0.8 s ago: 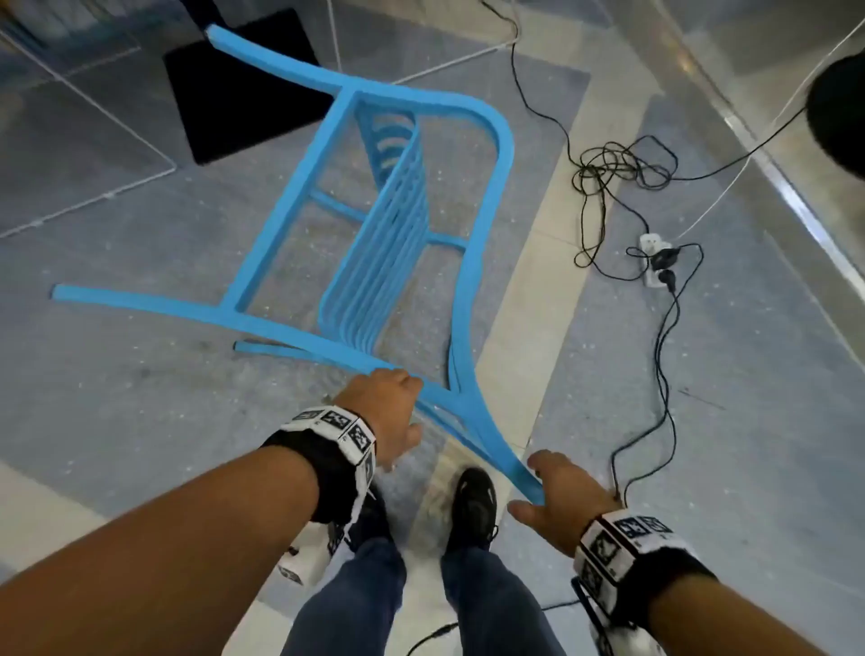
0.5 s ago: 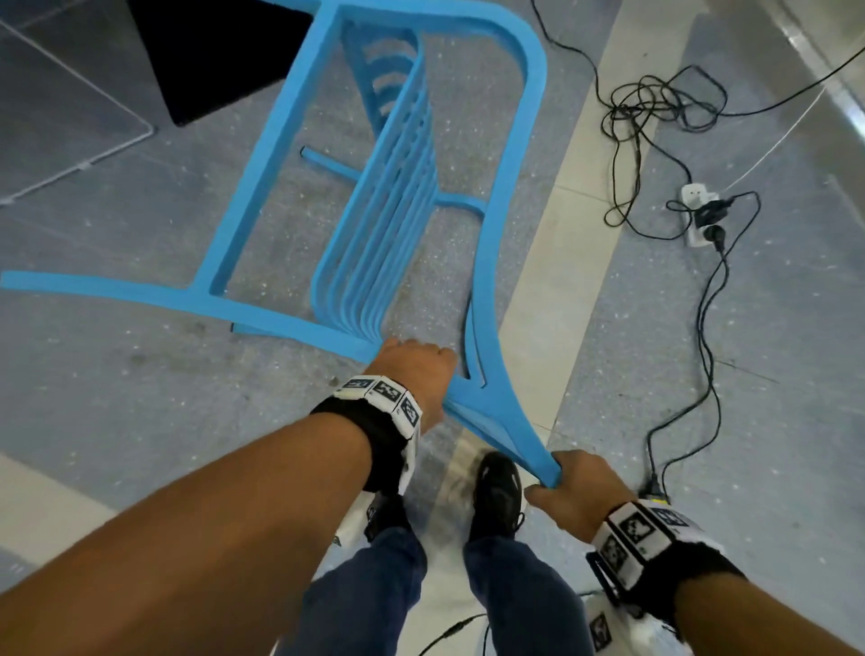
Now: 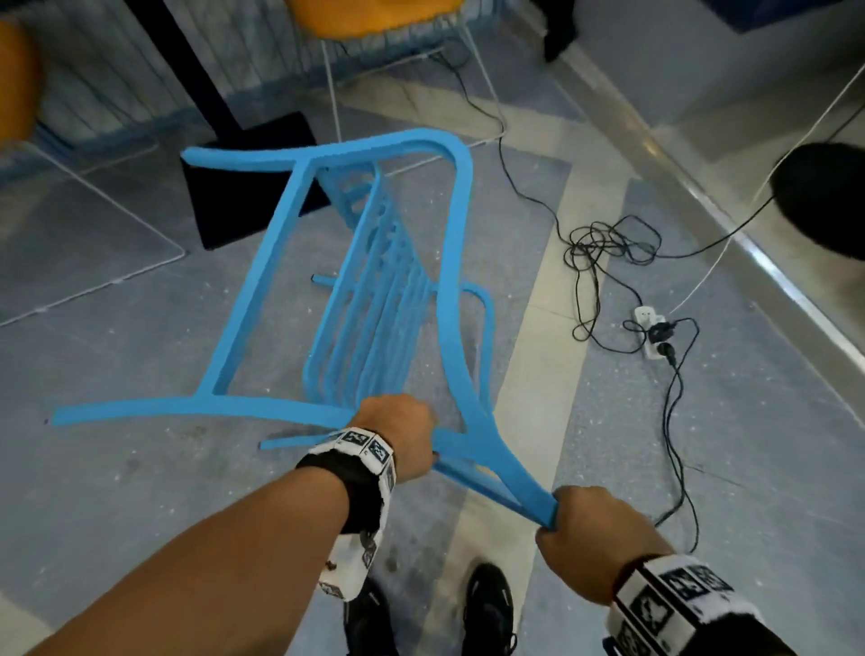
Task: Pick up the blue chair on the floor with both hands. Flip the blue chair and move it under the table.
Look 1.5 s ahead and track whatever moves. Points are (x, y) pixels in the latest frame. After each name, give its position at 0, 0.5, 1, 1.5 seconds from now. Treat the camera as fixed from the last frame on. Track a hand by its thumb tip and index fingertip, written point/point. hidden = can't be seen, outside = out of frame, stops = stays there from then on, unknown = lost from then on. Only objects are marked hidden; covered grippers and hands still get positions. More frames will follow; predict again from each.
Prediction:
blue slatted chair: (372, 311) (260, 257) (143, 416) (85, 531)
left hand: (434, 450)/(423, 435) (352, 383)/(342, 390) (191, 568)/(192, 567) outside
right hand: (539, 528)/(546, 525) (557, 355)/(524, 334) outside/(366, 629) outside

